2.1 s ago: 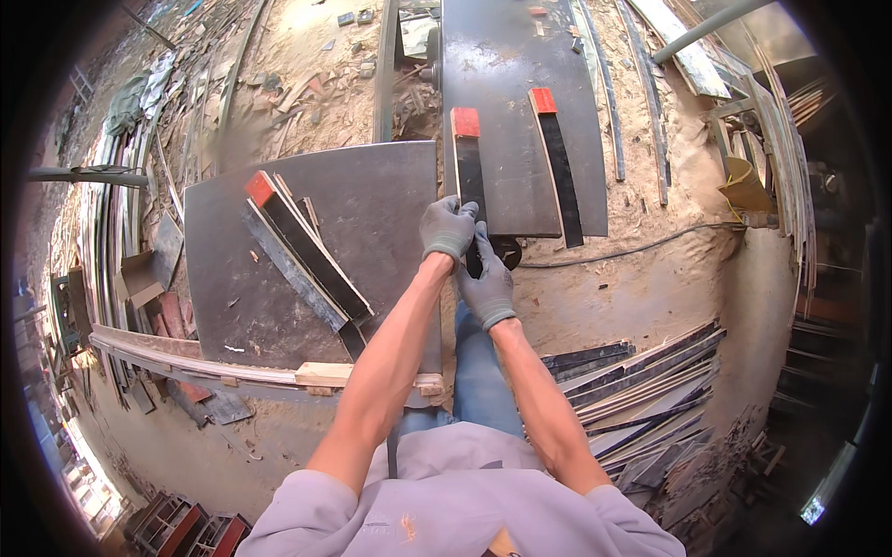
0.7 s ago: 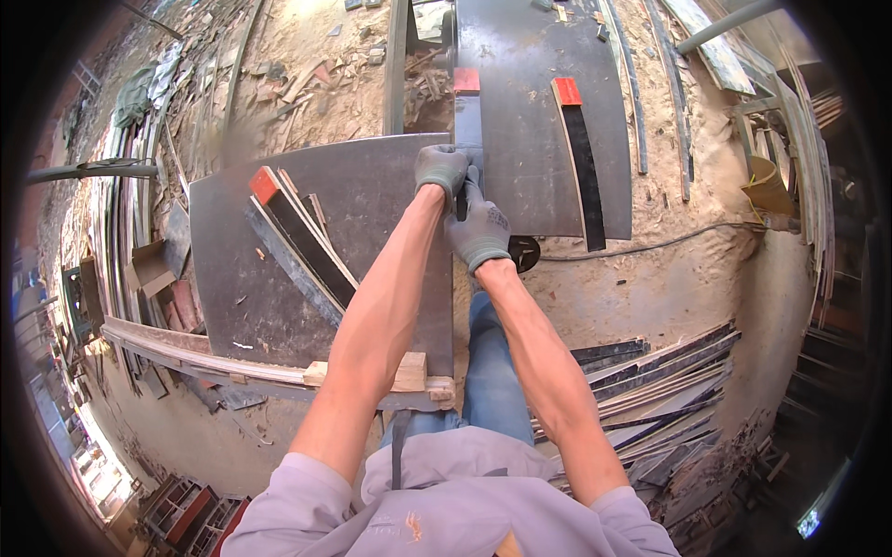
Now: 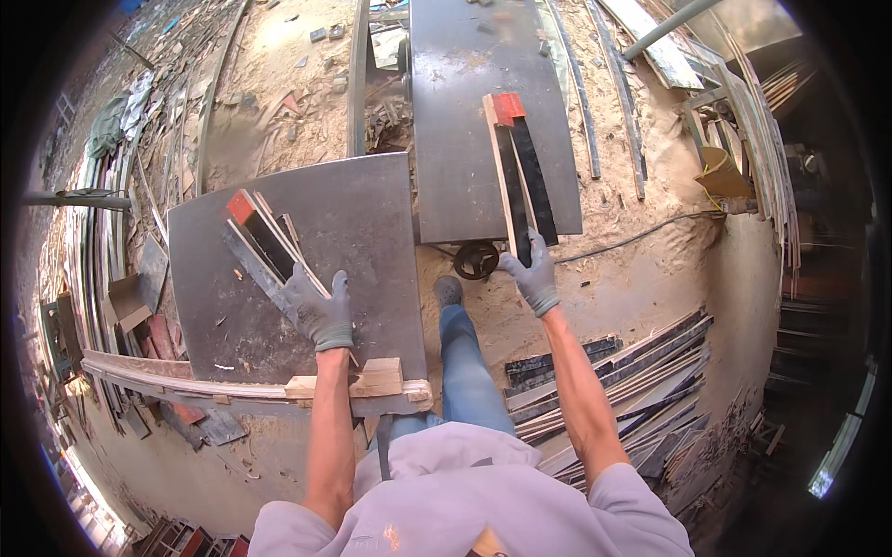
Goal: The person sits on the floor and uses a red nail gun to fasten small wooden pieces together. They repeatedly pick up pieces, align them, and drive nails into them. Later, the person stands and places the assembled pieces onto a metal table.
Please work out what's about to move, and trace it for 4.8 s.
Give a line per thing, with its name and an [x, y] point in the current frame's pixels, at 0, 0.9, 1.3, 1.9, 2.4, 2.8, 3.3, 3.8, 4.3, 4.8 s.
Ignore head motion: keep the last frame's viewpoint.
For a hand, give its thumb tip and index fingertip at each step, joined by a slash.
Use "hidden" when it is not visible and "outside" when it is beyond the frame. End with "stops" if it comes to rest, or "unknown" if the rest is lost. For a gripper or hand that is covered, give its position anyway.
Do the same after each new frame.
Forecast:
black wooden strip with red end block: [277, 258] [349, 228] [436, 218] [436, 188] [438, 185] [435, 179] [434, 164] [432, 166] [432, 175] [432, 149]
left hand: [345, 273]/[305, 260] [371, 272]/[351, 261] [438, 244]/[441, 249] [433, 207]/[435, 208] [435, 205]/[436, 206] [433, 198]/[434, 201] [427, 180]/[431, 184] [429, 180]/[433, 185] [427, 195]/[426, 195] [432, 166]/[434, 175]
right hand: [507, 254]/[525, 226] [390, 295]/[382, 270] [435, 282]/[448, 253] [427, 249]/[444, 213] [429, 249]/[445, 211] [427, 240]/[441, 204] [424, 218]/[436, 186] [424, 216]/[437, 184] [422, 236]/[437, 201] [420, 201]/[434, 170]

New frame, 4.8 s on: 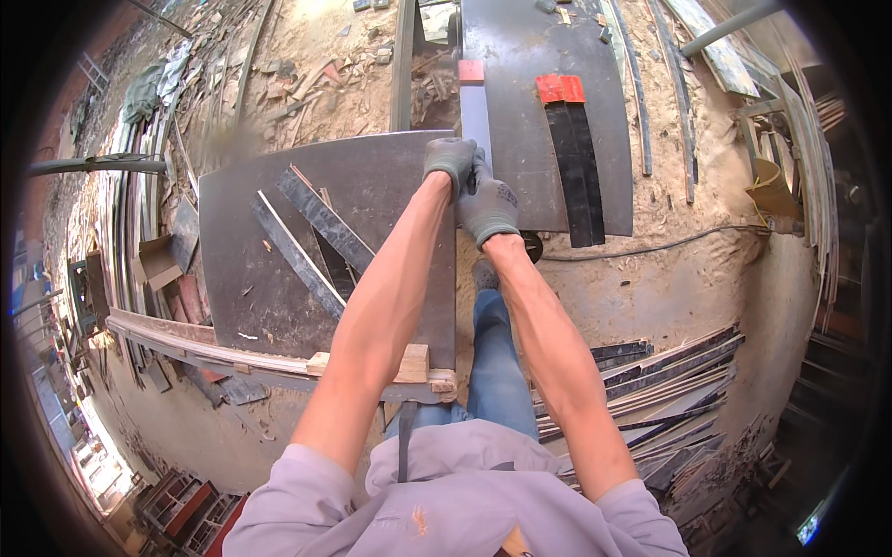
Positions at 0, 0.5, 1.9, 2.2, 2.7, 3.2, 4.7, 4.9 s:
black wooden strip with red end block: [475, 130] [515, 180] [481, 165] [480, 162] [480, 160] [477, 139] [571, 159] [571, 159]
black wooden strip with red end block: [333, 231] [333, 231] [333, 231] [333, 231] [333, 231] [333, 231] [483, 180] [480, 173]
left hand: [475, 148]/[477, 157] [531, 244]/[518, 237] [476, 192]/[477, 189] [478, 186]/[477, 183] [474, 185]/[474, 180] [474, 163]/[472, 159] [485, 204]/[491, 205] [483, 195]/[490, 195]
right hand: [461, 184]/[477, 152] [519, 288]/[515, 255] [469, 229]/[492, 193] [468, 223]/[492, 189] [467, 221]/[487, 188] [466, 197]/[488, 165] [475, 258]/[498, 213] [471, 246]/[495, 204]

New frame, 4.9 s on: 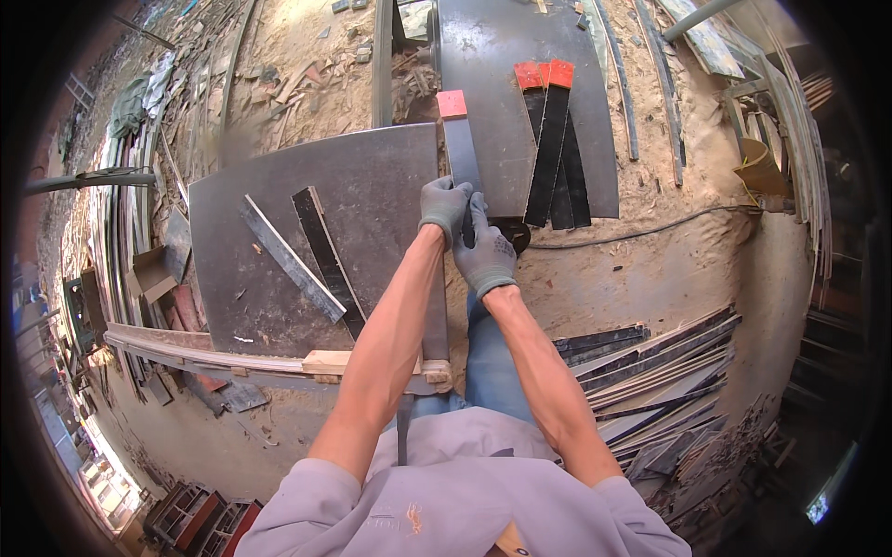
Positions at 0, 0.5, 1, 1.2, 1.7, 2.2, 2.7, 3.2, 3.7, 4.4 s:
black wooden strip with red end block: [461, 163] [462, 155] [463, 147] [452, 143] [458, 135] [451, 120] [517, 180] [551, 149] stops
black wooden strip with red end block: [328, 265] [328, 265] [328, 265] [328, 265] [328, 265] [328, 265] [326, 269] [374, 259] [472, 222] [462, 170]
left hand: [466, 185]/[473, 185] [463, 177]/[471, 177] [463, 172]/[469, 169] [461, 166]/[468, 165] [460, 156]/[466, 153] [447, 142]/[452, 142] [365, 246]/[323, 233] [394, 251]/[378, 230] [468, 208]/[469, 196] [463, 171]/[462, 166]
right hand: [457, 236]/[478, 193] [454, 225]/[475, 183] [455, 219]/[475, 175] [455, 213]/[473, 170] [451, 201]/[469, 161] [440, 178]/[460, 143] [518, 256]/[526, 223] [451, 295]/[475, 252] [451, 279]/[491, 235] [453, 231]/[473, 200]

